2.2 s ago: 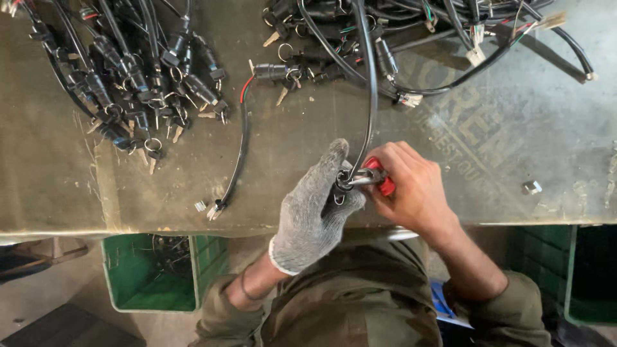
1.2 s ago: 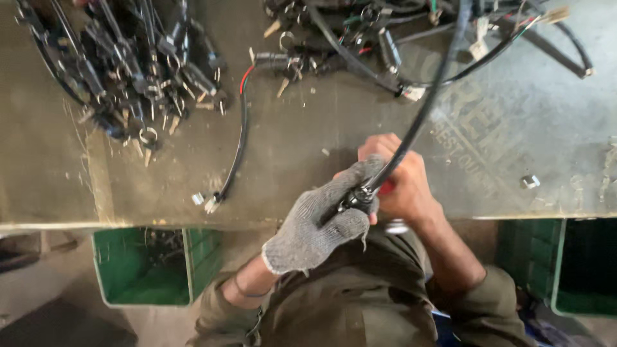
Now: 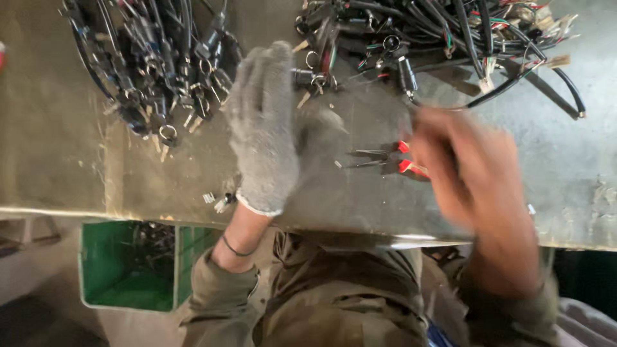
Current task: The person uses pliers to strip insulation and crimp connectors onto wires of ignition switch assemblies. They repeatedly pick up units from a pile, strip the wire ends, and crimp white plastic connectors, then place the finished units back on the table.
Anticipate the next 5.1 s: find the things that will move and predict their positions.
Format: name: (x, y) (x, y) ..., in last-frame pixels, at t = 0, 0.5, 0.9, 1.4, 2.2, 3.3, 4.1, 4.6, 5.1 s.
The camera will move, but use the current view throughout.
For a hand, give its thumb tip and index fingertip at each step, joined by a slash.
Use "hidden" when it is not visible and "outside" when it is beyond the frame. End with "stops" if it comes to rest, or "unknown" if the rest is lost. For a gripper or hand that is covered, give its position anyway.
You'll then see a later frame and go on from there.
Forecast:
black ignition switch with cable: (362, 82) (423, 164) (411, 227) (274, 197) (353, 167) (347, 184) (371, 185) (345, 195) (319, 147)
left hand: (330, 113)/(278, 56) (348, 215)/(359, 201) (366, 215)/(377, 202) (306, 208)/(316, 220) (350, 200)/(362, 169) (374, 192)/(363, 174) (385, 226)/(395, 183) (370, 228)/(369, 229) (323, 169)/(335, 155)
right hand: (427, 142)/(422, 134) (421, 176)/(393, 185) (380, 262)/(359, 260) (342, 227)/(362, 216) (410, 169)/(423, 111) (389, 202)/(379, 168) (382, 210)/(379, 210) (375, 231)/(356, 207) (384, 189)/(411, 137)

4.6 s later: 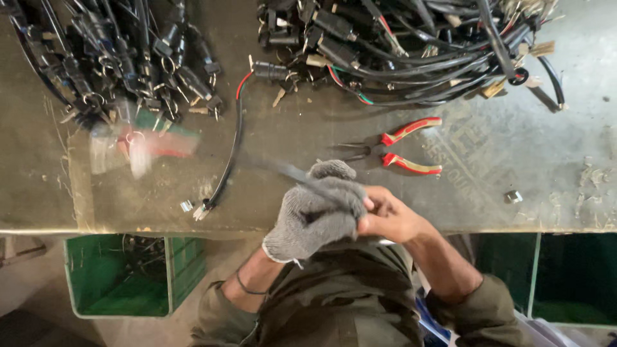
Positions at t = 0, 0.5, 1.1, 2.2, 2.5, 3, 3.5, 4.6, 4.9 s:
red-handled needle-nose pliers: (389, 150) (386, 150) (376, 180) (369, 192) (362, 196) (371, 201) (374, 199) (391, 143) (391, 143)
black ignition switch with cable: (328, 193) (296, 144) (369, 186) (360, 176) (360, 179) (366, 197) (368, 208) hidden hidden
black ignition switch with cable and red wire: (239, 130) (239, 130) (239, 130) (239, 130) (239, 130) (239, 130) (239, 130) (231, 82) (251, 142)
left hand: (352, 228)/(352, 229) (301, 167)/(314, 152) (335, 201)/(340, 164) (336, 198)/(337, 163) (347, 207)/(335, 157) (349, 233)/(354, 181) (352, 242)/(360, 178) (248, 150)/(215, 112) (268, 184)/(241, 131)
right hand: (361, 227)/(341, 203) (368, 182)/(392, 128) (370, 187)/(373, 167) (364, 195)/(378, 185) (351, 204)/(362, 186) (350, 205)/(356, 185) (353, 205)/(360, 182) (242, 70)/(251, 38) (270, 153)/(288, 141)

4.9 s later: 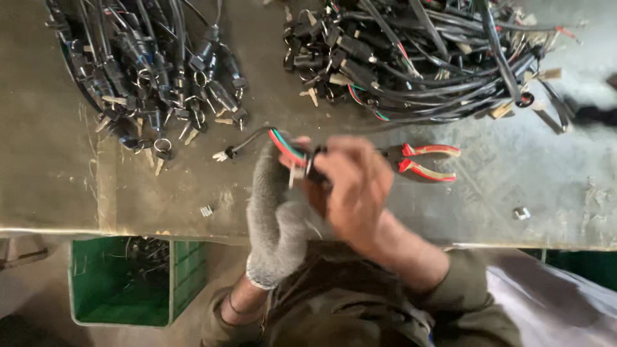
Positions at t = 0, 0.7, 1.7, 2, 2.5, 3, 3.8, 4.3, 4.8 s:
red-handled needle-nose pliers: (406, 159) (406, 159) (406, 159) (406, 159) (406, 159) (406, 159) (406, 159) (464, 199) (411, 192)
black ignition switch with cable and red wire: (289, 152) (339, 177) (315, 229) (344, 223) (342, 207) (340, 191) (311, 199) (295, 206) (302, 203)
left hand: (295, 192)/(270, 142) (290, 225)/(296, 205) (266, 212)/(300, 220) (363, 244)/(366, 236) (374, 227)/(377, 221) (346, 194)/(345, 176) (331, 203)/(339, 173) (322, 215)/(336, 177) (342, 212)/(345, 177)
right hand: (295, 164)/(316, 154) (341, 200)/(303, 210) (330, 233)/(328, 221) (404, 223)/(394, 195) outside/(597, 182) (379, 202)/(374, 181) (376, 195)/(393, 168) (406, 212)/(410, 207) (391, 168)/(418, 163)

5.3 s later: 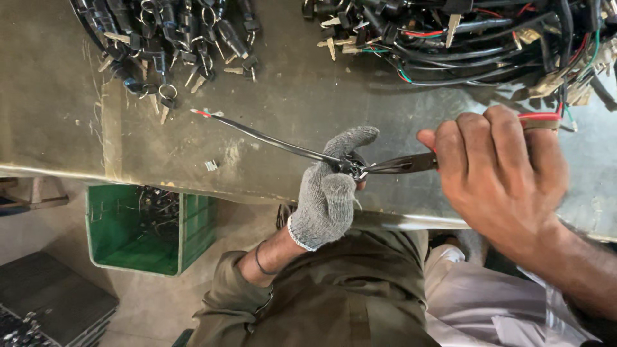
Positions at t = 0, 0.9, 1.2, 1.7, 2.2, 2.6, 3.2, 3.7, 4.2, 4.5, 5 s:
red-handled needle-nose pliers: (434, 161) (414, 166) (395, 175) (409, 148) (414, 131) stops
black ignition switch with cable and red wire: (323, 158) (339, 160) (358, 164) (315, 146) (340, 153) (327, 184) (326, 177) (331, 158) (325, 153) (286, 175) (318, 117)
left hand: (357, 171)/(367, 134) (331, 160)/(379, 178) (332, 157)/(382, 202) (301, 146)/(334, 149) (344, 168)/(340, 143) (363, 185)/(355, 174) (364, 184)/(346, 161) (363, 173)/(356, 145) (361, 191)/(376, 158) (360, 198)/(367, 183) (334, 156)/(342, 138)
right hand: (425, 136)/(460, 137) (409, 134)/(455, 149) (399, 132)/(437, 147) (407, 135)/(429, 125) (368, 175)/(375, 152) (380, 180)/(375, 154) (372, 188)/(369, 158) (364, 182)/(361, 158) (371, 183)/(363, 190) (366, 193)/(359, 204) (362, 180)/(396, 137)

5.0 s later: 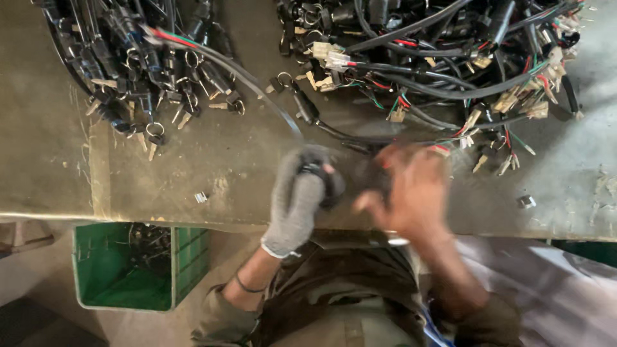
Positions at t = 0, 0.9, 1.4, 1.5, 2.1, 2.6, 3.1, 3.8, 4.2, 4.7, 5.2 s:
red-handled needle-nose pliers: (386, 162) (377, 190) (370, 194) (371, 194) (371, 199) (361, 177) (380, 176) (390, 189) (381, 188) (383, 202) (384, 163)
black ignition switch with cable and red wire: (301, 145) (365, 186) (355, 183) (358, 182) (364, 184) (299, 184) hidden hidden hidden hidden hidden
black ignition switch with cable: (328, 130) (328, 130) (328, 130) (328, 130) (328, 130) (328, 130) (334, 134) (355, 169) (362, 175) (374, 200) (160, 61)
tangled pile of ignition switches with white connectors: (429, 58) (429, 58) (429, 58) (429, 58) (429, 58) (429, 58) (429, 58) (429, 58) (429, 58) (429, 58) (447, 43)
left hand: (319, 181)/(325, 162) (336, 205)/(341, 164) (355, 211)/(332, 163) (351, 212)/(332, 165) (356, 218)/(346, 160) (318, 188)/(301, 142) (309, 137)/(312, 124) (356, 216)/(333, 145) (356, 203)/(341, 156) (365, 231)/(367, 179) (182, 82)/(138, 42)
right hand: (348, 201)/(376, 158) (366, 188)/(373, 175) (360, 202)/(371, 178) (367, 201)/(376, 181) (355, 202)/(366, 182) (342, 191)/(368, 164) (365, 198)/(386, 162) (376, 196)/(373, 181) (375, 197)/(386, 181) (362, 208)/(363, 178) (385, 110)/(407, 58)

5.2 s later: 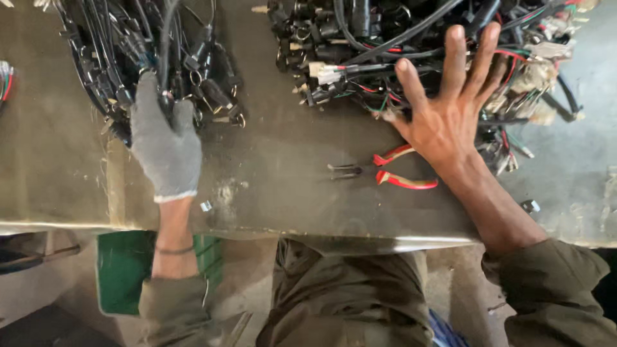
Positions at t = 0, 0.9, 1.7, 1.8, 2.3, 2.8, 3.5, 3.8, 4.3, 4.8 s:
red-handled needle-nose pliers: (381, 170) (381, 170) (382, 173) (386, 172) (406, 162) (434, 150) (482, 192) (383, 200) (372, 195) (363, 185)
black ignition switch with cable: hidden (352, 44) (332, 149) (342, 160) (380, 146) (369, 134) (378, 197) (364, 180) (357, 184) (92, 104)
tangled pile of ignition switches with white connectors: (429, 53) (424, 16) stops
left hand: (188, 100)/(148, 66) (335, 85)/(328, 24) (330, 197)/(325, 160) (349, 203)/(337, 165) (379, 194)/(364, 150) (351, 154)/(331, 115) (374, 241)/(362, 191) (357, 216)/(339, 161) (343, 215)/(328, 169) (148, 121)/(57, 95)
right hand: (383, 118)/(399, 67) (400, 80)/(411, 44) (373, 196)/(385, 144) (378, 187)/(393, 153) (392, 174)/(422, 152) (422, 163)/(448, 151) (532, 208)/(469, 193) (370, 204)/(374, 192) (364, 191)/(377, 184) (375, 161)/(402, 125)

